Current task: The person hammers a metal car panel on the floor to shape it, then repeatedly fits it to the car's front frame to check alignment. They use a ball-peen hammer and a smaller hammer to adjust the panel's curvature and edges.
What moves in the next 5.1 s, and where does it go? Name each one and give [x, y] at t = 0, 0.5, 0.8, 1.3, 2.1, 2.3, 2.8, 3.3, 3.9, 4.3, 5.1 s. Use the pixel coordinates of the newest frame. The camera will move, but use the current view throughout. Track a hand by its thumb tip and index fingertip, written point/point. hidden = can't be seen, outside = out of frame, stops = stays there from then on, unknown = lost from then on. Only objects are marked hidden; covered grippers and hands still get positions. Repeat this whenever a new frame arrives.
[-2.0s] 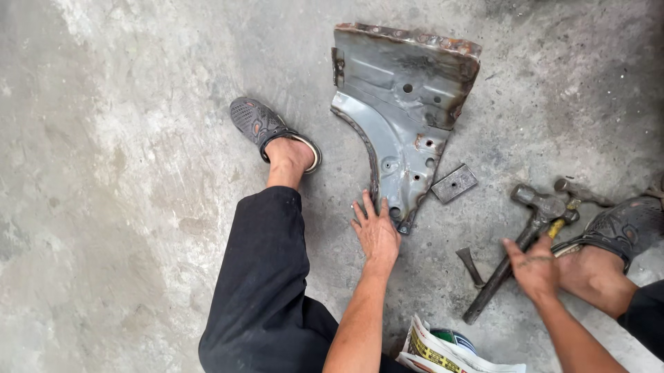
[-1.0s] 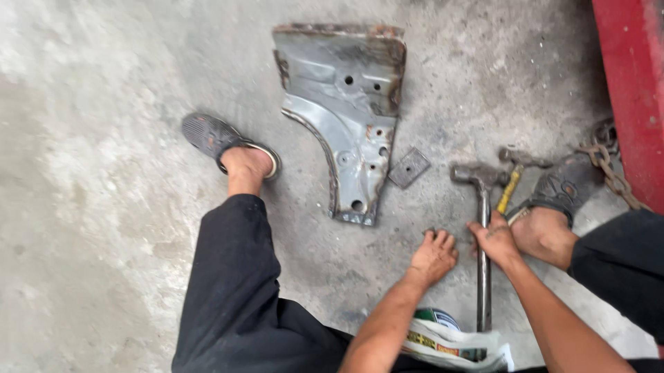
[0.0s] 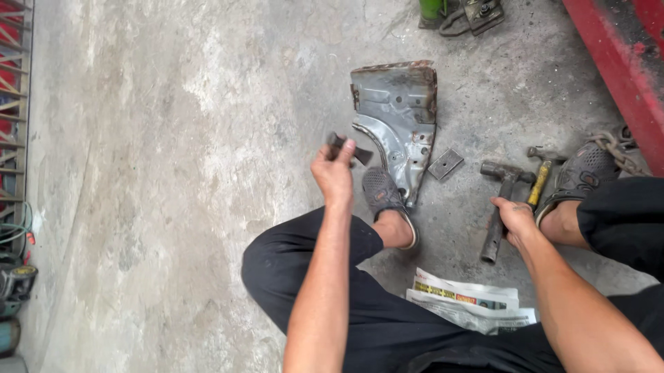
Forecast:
large ball-peen hammer: [501, 202] [508, 213] [507, 200] [459, 173] [432, 127] [452, 129] [458, 132] [444, 153] [468, 130] [445, 142] [434, 147]
short steel chisel: [349, 149] [384, 172] [387, 169] [391, 165] [404, 161] [411, 160] [373, 158] [394, 160] [402, 160] [391, 160] [392, 159]
left hand: [350, 142]/[346, 140] [390, 165]/[385, 163] [391, 162]/[388, 162] [396, 160]/[391, 159] [404, 160]/[399, 153] [408, 162]/[403, 155] [380, 155]/[377, 157] [398, 160]/[393, 156] [404, 163]/[399, 154] [393, 164]/[391, 158] [397, 163]/[392, 156]
right hand: [491, 196]/[491, 204] [505, 234]/[505, 230] [506, 236]/[512, 228] [465, 215]/[480, 203] [460, 175]/[466, 152] [464, 168]/[488, 148] [475, 170]/[482, 155] [459, 190]/[467, 172] [499, 139]/[498, 147] [460, 174]/[471, 159] [450, 185]/[460, 167]

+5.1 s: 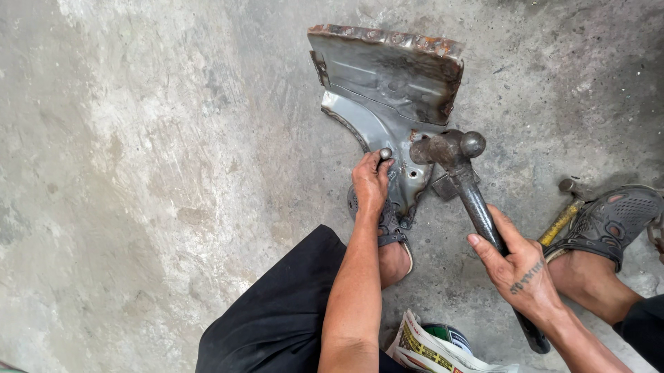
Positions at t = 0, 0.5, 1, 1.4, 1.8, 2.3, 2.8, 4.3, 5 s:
gray rusty metal car panel: [392, 112] [392, 112] [392, 112] [392, 112] [399, 126] [393, 156] [430, 232] [438, 320] [459, 322]
large ball-peen hammer: [477, 212] [481, 155] [523, 223] [521, 243] [520, 362] stops
short steel chisel: [385, 156] [391, 157] [387, 165] [484, 256] [484, 256] [484, 256] [484, 256] hidden hidden
left hand: [389, 161]/[384, 150] [393, 163]/[388, 152] [397, 167]/[391, 163] [428, 208]/[417, 194] [383, 201]/[356, 180] [379, 187]/[377, 186] [358, 202]/[367, 183] [349, 238]/[368, 208] [356, 236]/[371, 208]
right hand: [472, 240]/[485, 208] [476, 190]/[490, 193] [509, 217]/[510, 216] [508, 237]/[511, 236] [488, 244]/[494, 224] [396, 241]/[395, 204] [478, 208]/[471, 202] [544, 310]/[529, 291] [570, 309]/[542, 268]

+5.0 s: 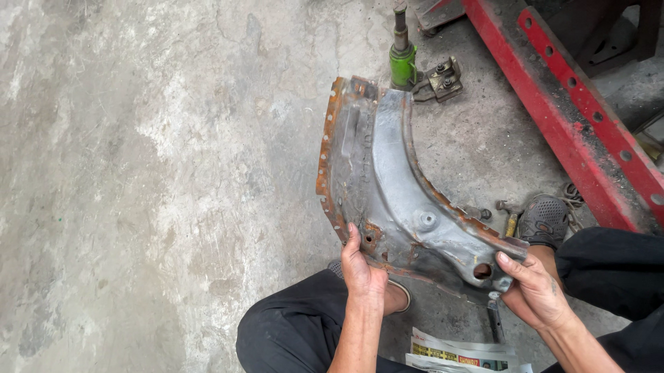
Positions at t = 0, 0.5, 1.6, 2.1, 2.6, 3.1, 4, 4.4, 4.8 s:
gray rusty metal car panel: [399, 212] [393, 211] [392, 212] [392, 203] [378, 209] [389, 223] [397, 222] [397, 222] [374, 210]
left hand: [350, 225]/[359, 214] [348, 226]/[359, 216] [349, 227]/[359, 219] [344, 223]/[359, 213] [346, 222]/[358, 215] [366, 234]/[379, 235] [372, 239]/[378, 238] [370, 243]/[370, 241] [357, 235]/[349, 236]
right hand: [502, 254]/[481, 240] [500, 258]/[484, 246] [496, 257]/[481, 246] [489, 257]/[478, 247] [449, 244]/[438, 232] [444, 247]/[437, 239] [459, 249]/[453, 237] [458, 247]/[450, 235] [424, 240]/[417, 226]

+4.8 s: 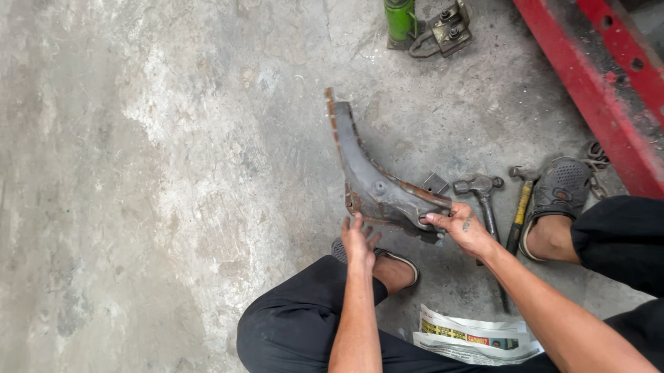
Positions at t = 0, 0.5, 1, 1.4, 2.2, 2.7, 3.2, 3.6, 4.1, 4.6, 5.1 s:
gray rusty metal car panel: [373, 189] [343, 217] [351, 200] [361, 194] [329, 167] stops
small yellow-handled hammer: [522, 205] [522, 205] [522, 205] [522, 205] [522, 205] [524, 205] [502, 202] [476, 207] [450, 224] [433, 232] [429, 232]
rectangular steel block with hole: [435, 185] [435, 185] [435, 185] [435, 185] [440, 178] [459, 160] [482, 331] [453, 327] [418, 299] [393, 256] [398, 231]
left hand: [358, 214]/[350, 213] [403, 229]/[383, 207] [387, 234]/[381, 212] [386, 232]/[362, 233] [440, 210]/[442, 186] [454, 182]/[440, 161] [448, 284]/[445, 276] [431, 285]/[426, 280] [402, 268]/[396, 263] [390, 241]/[388, 239] [400, 226]/[398, 222]
right hand: [428, 217]/[420, 203] [442, 243]/[416, 228] [419, 237]/[412, 229] [412, 228]/[407, 222] [488, 240]/[498, 229] [504, 234]/[520, 235] [473, 194]/[488, 204] [458, 210]/[465, 205] [440, 229]/[441, 215] [433, 239]/[427, 220] [436, 246]/[432, 225]

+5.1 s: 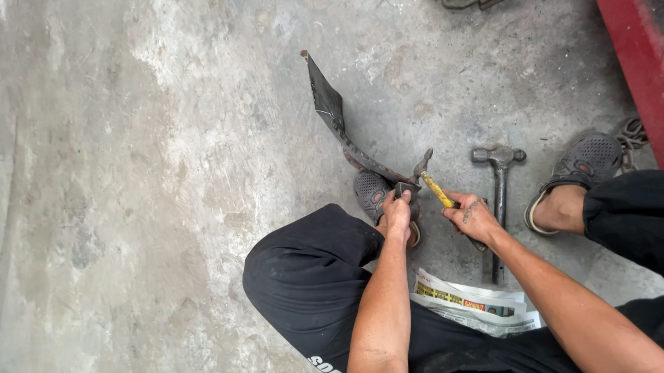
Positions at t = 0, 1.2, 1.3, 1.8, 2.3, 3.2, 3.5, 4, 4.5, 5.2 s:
small yellow-handled hammer: [439, 193] [435, 189] [430, 192] [423, 190] [436, 195] [420, 187] [396, 190] [406, 188] [422, 184] [427, 171]
rectangular steel block with hole: [406, 193] [393, 192] [394, 197] [389, 199] [379, 198] [371, 187] [371, 183] [374, 184] [378, 183] [384, 186]
left hand: [408, 190]/[407, 186] [395, 191]/[392, 184] [392, 194]/[390, 188] [383, 197]/[385, 192] [377, 195]/[363, 187] [371, 193]/[358, 182] [369, 182]/[361, 177] [374, 184]/[366, 178] [375, 179]/[371, 173] [382, 181]/[379, 176]
right hand: [443, 212]/[441, 191] [443, 197]/[444, 185] [441, 201]/[437, 185] [430, 202]/[429, 177] [439, 214]/[435, 200] [427, 211]/[425, 214] [400, 215]/[405, 210] [413, 217]/[416, 213] [422, 208]/[430, 202] [436, 199]/[440, 199]

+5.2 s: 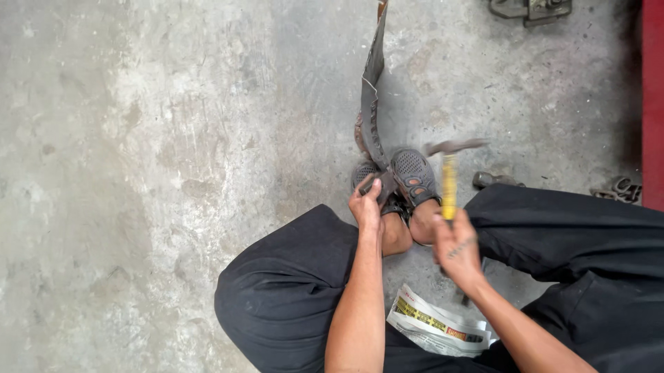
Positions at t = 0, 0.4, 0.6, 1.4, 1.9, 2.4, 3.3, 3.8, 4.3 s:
small yellow-handled hammer: [449, 192] [429, 204] [511, 185] [458, 203] [446, 213] [455, 215] [452, 218] [470, 212] [494, 201]
rectangular steel block with hole: [378, 186] [383, 188] [383, 188] [390, 197] stops
left hand: [378, 181]/[373, 174] [378, 183]/[375, 180] [380, 184]/[376, 178] [388, 192]/[384, 186] [390, 194]/[384, 188] [390, 199]/[381, 191] [391, 198]/[387, 194] [386, 195]/[387, 193] [381, 192]/[382, 193]
right hand: [439, 217]/[441, 216] [428, 225]/[431, 222] [471, 211]/[475, 210] [445, 226]/[450, 224] [438, 239]/[442, 236] [444, 246]/[447, 244] [442, 244]/[446, 243] [455, 243]/[457, 241] [462, 231]/[465, 232]

